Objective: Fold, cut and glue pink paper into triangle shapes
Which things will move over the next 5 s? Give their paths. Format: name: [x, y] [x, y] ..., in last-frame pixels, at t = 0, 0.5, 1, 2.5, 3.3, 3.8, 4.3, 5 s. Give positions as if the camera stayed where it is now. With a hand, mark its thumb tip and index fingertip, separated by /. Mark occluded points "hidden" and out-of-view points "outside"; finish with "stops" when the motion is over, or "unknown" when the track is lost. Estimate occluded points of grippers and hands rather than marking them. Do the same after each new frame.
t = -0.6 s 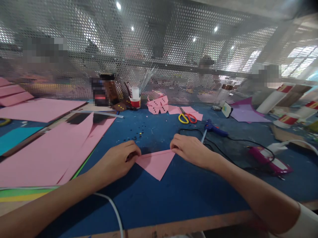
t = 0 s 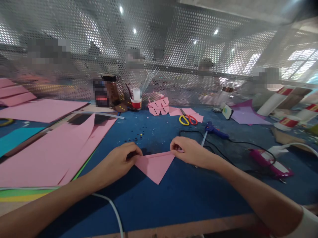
folded pink paper triangle: [156, 165] [153, 168] [153, 171] [154, 178] [156, 162] [156, 158] [155, 154] [155, 150]
left hand: [137, 156]/[141, 159] [140, 154]/[142, 157] [141, 155]/[142, 160] [147, 163]/[150, 166] [139, 151]/[138, 155] [137, 149]/[130, 153] [134, 145]/[130, 149] [131, 143]/[127, 146]
right hand: [175, 151]/[174, 152] [169, 154]/[168, 157] [165, 158]/[164, 161] [158, 162]/[159, 165] [169, 148]/[172, 152] [170, 145]/[178, 149] [172, 142]/[180, 147] [174, 136]/[181, 144]

